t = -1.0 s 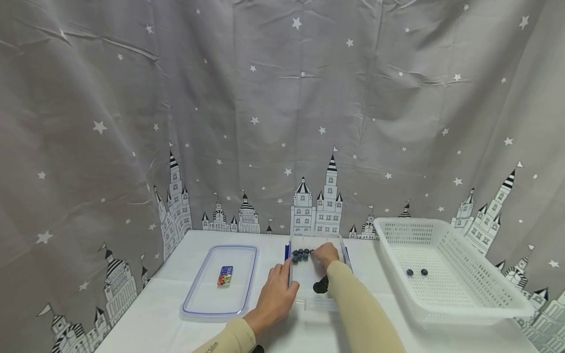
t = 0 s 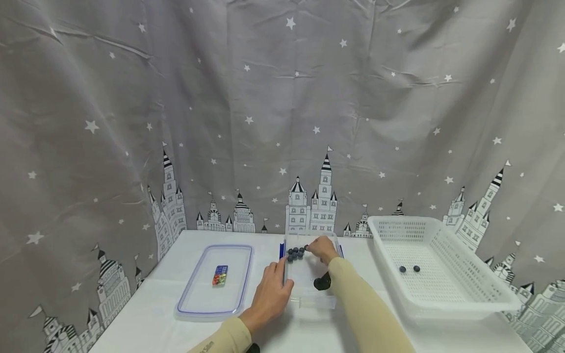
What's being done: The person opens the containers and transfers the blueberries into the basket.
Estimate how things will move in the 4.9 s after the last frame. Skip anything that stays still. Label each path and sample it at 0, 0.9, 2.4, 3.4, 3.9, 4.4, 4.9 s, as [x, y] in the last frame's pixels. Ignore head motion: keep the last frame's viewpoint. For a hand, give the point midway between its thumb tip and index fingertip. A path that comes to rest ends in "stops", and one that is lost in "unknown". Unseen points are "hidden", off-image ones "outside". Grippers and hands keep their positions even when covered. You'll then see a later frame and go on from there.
dark blueberry: [306, 248] [310, 240] [353, 229] [388, 233] [397, 246] [400, 254] hidden
right hand: [298, 248] [301, 241] [344, 228] [378, 234] [390, 250] [397, 255] [384, 247]

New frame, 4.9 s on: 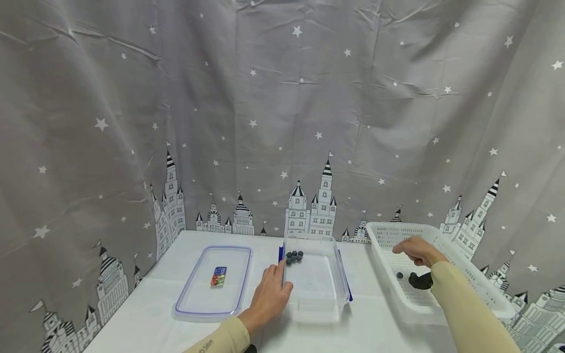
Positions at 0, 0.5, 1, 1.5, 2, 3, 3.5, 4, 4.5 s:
right hand: [383, 252] [357, 236] [329, 233] [311, 236] [299, 240] [292, 248] [293, 253] [293, 258] [293, 260]

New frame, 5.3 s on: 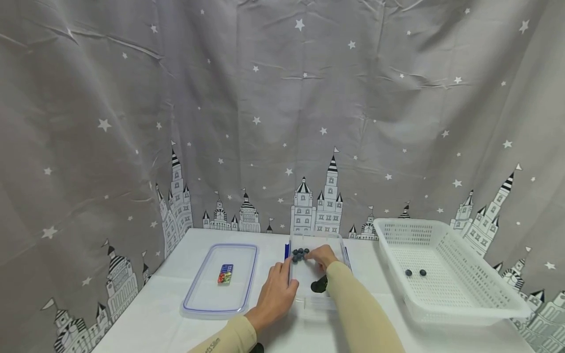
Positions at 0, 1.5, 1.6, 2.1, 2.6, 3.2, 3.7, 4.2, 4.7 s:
dark blueberry: [306, 257] [307, 254] [307, 253] [311, 241] [325, 230] [349, 227] [369, 229] [390, 237] [405, 245]
right hand: [299, 257] [299, 254] [298, 253] [303, 242] [316, 231] [340, 228] [360, 231] [380, 238] [397, 246]

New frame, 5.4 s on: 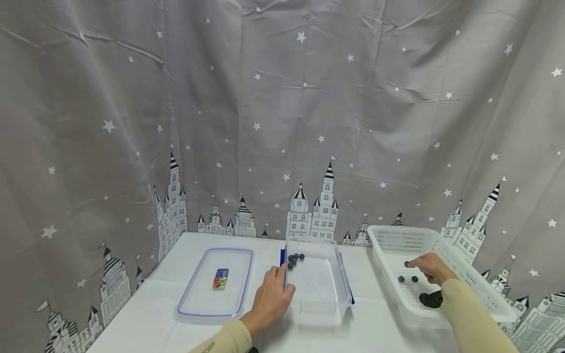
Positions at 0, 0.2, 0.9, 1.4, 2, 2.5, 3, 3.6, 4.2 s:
right hand: [400, 268] [400, 270] [400, 274] [390, 263] [366, 246] [346, 243] [330, 243] [311, 244] [300, 247]

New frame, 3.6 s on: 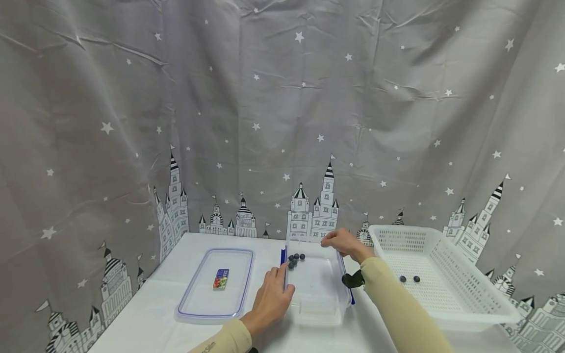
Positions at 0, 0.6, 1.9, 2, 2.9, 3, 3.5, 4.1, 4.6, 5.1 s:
right hand: [311, 244] [299, 247] [294, 252] stops

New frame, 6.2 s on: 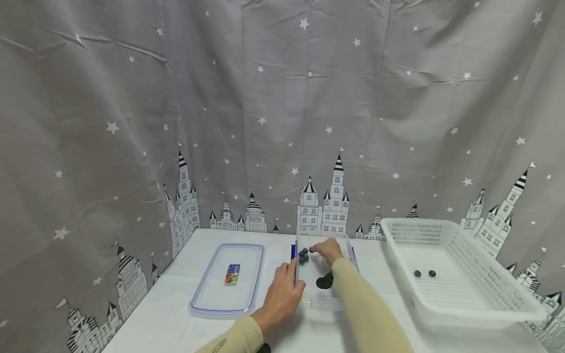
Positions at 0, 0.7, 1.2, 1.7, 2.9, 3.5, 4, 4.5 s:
dark blueberry: [312, 250] [315, 244] [320, 236] [341, 227] [398, 231] [415, 246] [425, 261] [429, 272]
right hand: [307, 249] [307, 244] [311, 236] [330, 228] [388, 231] [407, 249] [422, 262] [426, 270]

